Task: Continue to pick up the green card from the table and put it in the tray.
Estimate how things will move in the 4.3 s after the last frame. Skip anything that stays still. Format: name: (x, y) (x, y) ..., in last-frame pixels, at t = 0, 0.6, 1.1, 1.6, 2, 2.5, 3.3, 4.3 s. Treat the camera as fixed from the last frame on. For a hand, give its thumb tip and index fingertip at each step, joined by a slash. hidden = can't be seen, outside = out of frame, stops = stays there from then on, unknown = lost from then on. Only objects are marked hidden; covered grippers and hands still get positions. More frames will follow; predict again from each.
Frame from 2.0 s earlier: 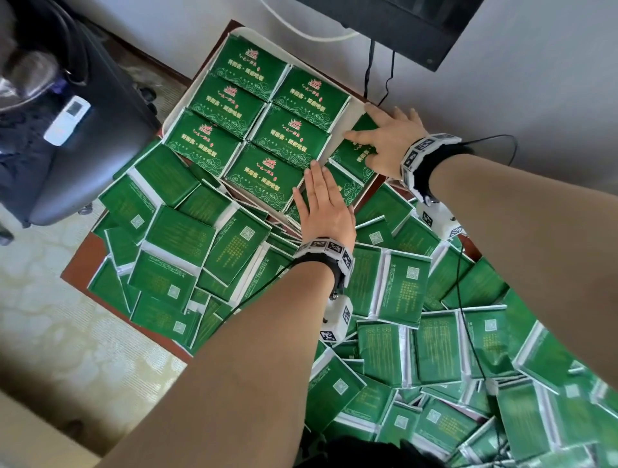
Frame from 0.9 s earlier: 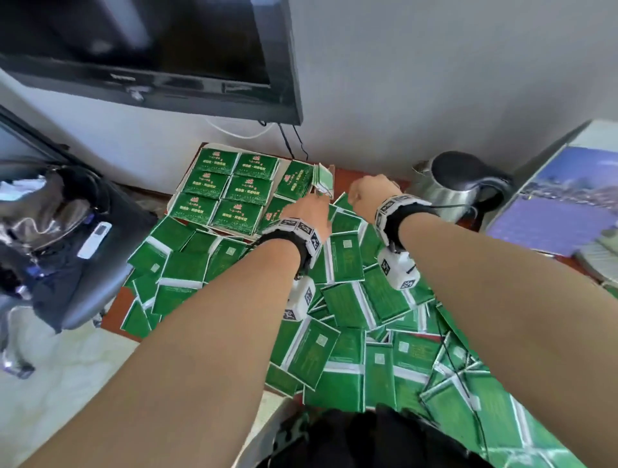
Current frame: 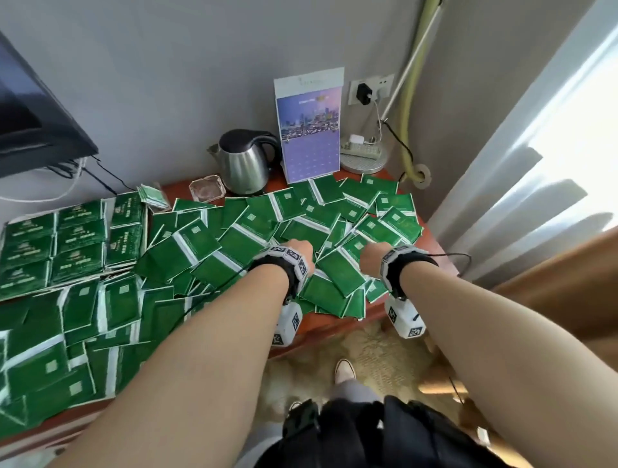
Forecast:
green card: (340, 271) (340, 271) (340, 271) (340, 271) (343, 268) (343, 271) (332, 275) (308, 194)
green card: (359, 247) (359, 247) (359, 247) (359, 247) (357, 244) (358, 243) (356, 260) (327, 185)
left hand: (307, 266)/(302, 269) (370, 255)/(364, 262) (358, 281)/(354, 291) (350, 270)/(310, 276) (351, 270)/(318, 280) (345, 271)/(315, 276) (358, 287)/(329, 264) (301, 219)/(310, 177)
right hand: (367, 265)/(370, 263) (416, 248)/(419, 251) (405, 258)/(403, 256) (382, 240)/(390, 224) (377, 244)/(385, 221) (385, 235)/(385, 232) (380, 275)/(364, 240) (376, 188)/(345, 168)

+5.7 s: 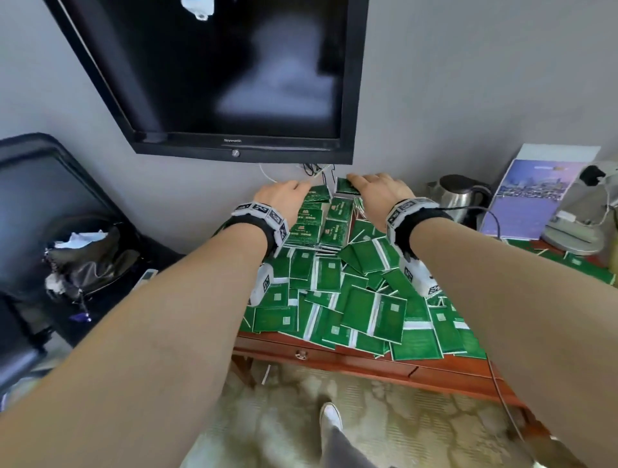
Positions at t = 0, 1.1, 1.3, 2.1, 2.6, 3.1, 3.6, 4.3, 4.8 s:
green card: (315, 194) (278, 201) (282, 205) (285, 210) (279, 202) stops
green card: (348, 185) (305, 199) (307, 205) (308, 209) (308, 203) stops
left hand: (284, 204)/(308, 180) (260, 197)/(273, 189) (264, 199)/(278, 188) (277, 210)/(285, 192) (281, 206)/(288, 188) (323, 225)/(321, 229) (391, 307)/(383, 307) (463, 285)/(454, 289) (469, 263)/(462, 267)
right hand: (373, 200)/(351, 173) (320, 195)/(308, 187) (317, 204)/(308, 190) (304, 209)/(302, 193) (310, 203)/(310, 190) (368, 232)/(371, 240) (471, 325)/(474, 329) (520, 320)/(523, 323) (534, 286)/(538, 290)

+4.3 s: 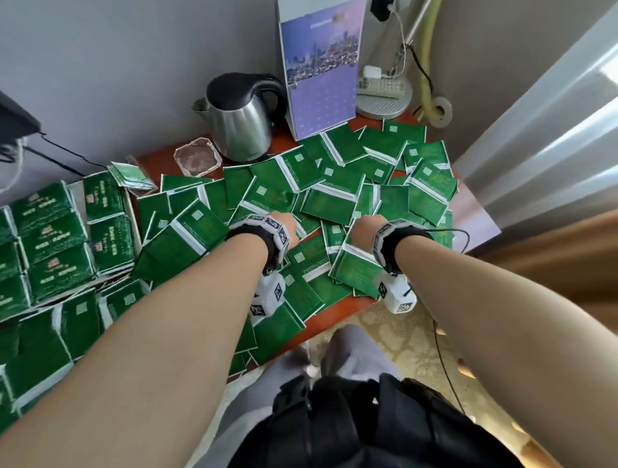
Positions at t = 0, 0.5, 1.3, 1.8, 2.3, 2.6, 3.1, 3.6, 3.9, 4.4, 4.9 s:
green card: (333, 191) (333, 191) (333, 191) (333, 191) (319, 197) (316, 201) (326, 204) (318, 198) (317, 198) (319, 199) (255, 252)
green card: hidden hidden hidden hidden (364, 184) (364, 194) (366, 198) (376, 195) (374, 195) (372, 191) (298, 238)
left hand: (291, 237)/(285, 244) (290, 197)/(287, 203) (321, 184)/(304, 160) (307, 170)/(303, 161) (311, 193)/(304, 189) (300, 201)/(283, 178) (316, 195)/(309, 182) (335, 225)/(328, 190) (328, 213)/(328, 187) (310, 225)/(316, 196) (227, 291)/(238, 244)
right hand: (357, 240)/(361, 237) (359, 189)/(364, 194) (337, 196)/(343, 165) (342, 185)/(347, 166) (381, 192)/(376, 180) (378, 209)/(367, 185) (375, 221)/(366, 186) (372, 226)/(363, 186) (373, 213)/(364, 185) (396, 206)/(372, 184) (329, 243)/(293, 222)

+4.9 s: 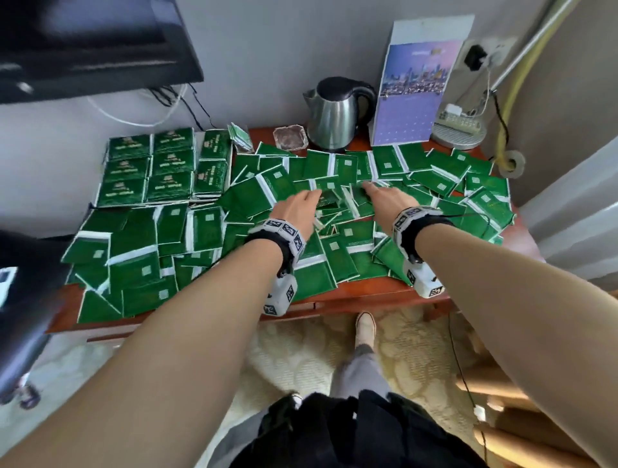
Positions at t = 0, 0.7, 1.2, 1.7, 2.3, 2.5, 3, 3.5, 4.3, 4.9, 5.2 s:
green card: (324, 200) (124, 184) (111, 175) (138, 166) (139, 171) (138, 170) (131, 169) stops
green card: (363, 195) (158, 164) (137, 160) (161, 159) (174, 163) stops
green card: hidden hidden (146, 259) (146, 259) (146, 259) (146, 259) (146, 259) (146, 259) (146, 259) (162, 255) (163, 256)
left hand: (296, 217)/(316, 186) (88, 206)/(107, 172) (76, 187)/(97, 163) (114, 178)/(130, 150) (136, 184)/(144, 155) (135, 185)/(142, 155) (132, 191)/(145, 189) (142, 241)/(143, 247) (122, 250)/(127, 252) (147, 254)/(146, 225) (150, 253)/(146, 227)
right hand: (387, 205)/(363, 184) (183, 166)/(160, 150) (153, 167)/(142, 151) (174, 163)/(164, 147) (181, 166)/(166, 150) (180, 173)/(162, 151) (176, 186)/(176, 187) (209, 253)/(217, 262) (209, 241)/(215, 243) (213, 239)/(236, 215) (213, 236)/(234, 215)

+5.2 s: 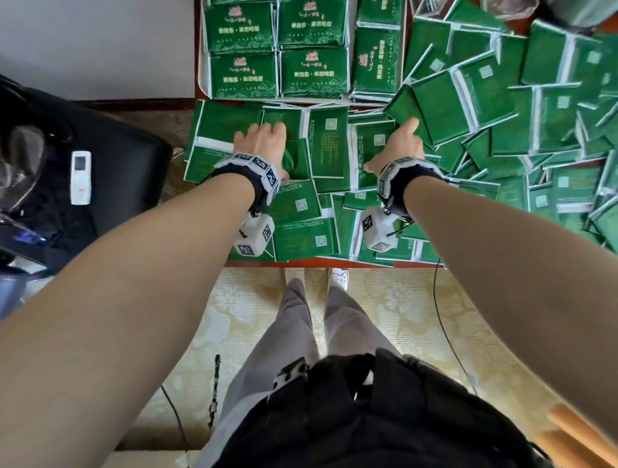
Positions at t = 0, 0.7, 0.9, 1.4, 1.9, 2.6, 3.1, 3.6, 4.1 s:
green card: (293, 178) (321, 201) (311, 202) (308, 210) (322, 208) (275, 94) (252, 73) (247, 82) (247, 82)
green card: (372, 150) (391, 202) (386, 211) (379, 217) (377, 204) (336, 86) (306, 61) (308, 68) (311, 66)
left hand: (286, 178)/(275, 137) (307, 198)/(306, 177) (313, 217)/(315, 194) (314, 250)/(325, 204) (312, 231)/(326, 201) (248, 122)/(272, 74) (221, 81)/(252, 33) (259, 91)/(262, 47) (263, 94)/(261, 48)
right hand: (371, 165)/(403, 134) (425, 187)/(427, 180) (413, 210)/(411, 186) (398, 245)/(389, 194) (401, 221)/(389, 185) (385, 110)/(334, 57) (349, 76)/(304, 35) (304, 87)/(289, 40) (292, 87)/(287, 42)

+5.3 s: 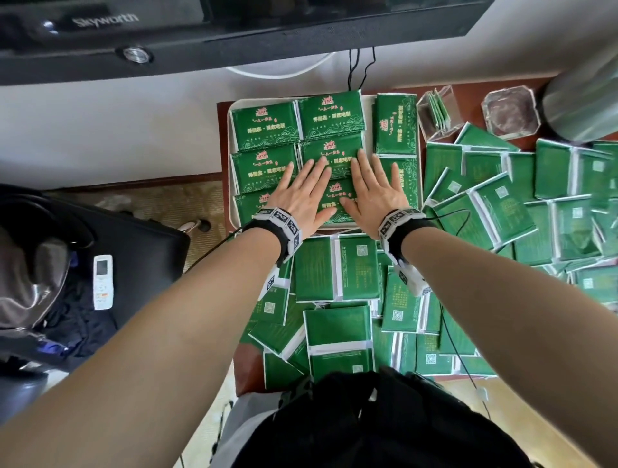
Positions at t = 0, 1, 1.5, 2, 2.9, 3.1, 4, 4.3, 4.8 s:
green card: (336, 267) (336, 267) (336, 267) (336, 267) (341, 267) (342, 277) (330, 293) (328, 292) (326, 285)
green card: (408, 304) (408, 304) (408, 304) (408, 304) (416, 302) (415, 300) (390, 289) (395, 287) (387, 287)
left hand: (336, 206)/(326, 167) (381, 326)/(368, 290) (320, 313)/(317, 317) (330, 280)/(273, 267) (329, 284)/(275, 262) (323, 294)/(304, 293) (316, 307)/(293, 291) (309, 301)/(291, 288) (347, 317)/(316, 278)
right hand: (341, 196)/(356, 161) (437, 302)/(432, 266) (439, 297)/(425, 279) (399, 302)/(398, 261) (431, 285)/(428, 264) (435, 272)/(427, 260) (410, 286)/(432, 260) (424, 277)/(434, 265) (375, 315)/(384, 268)

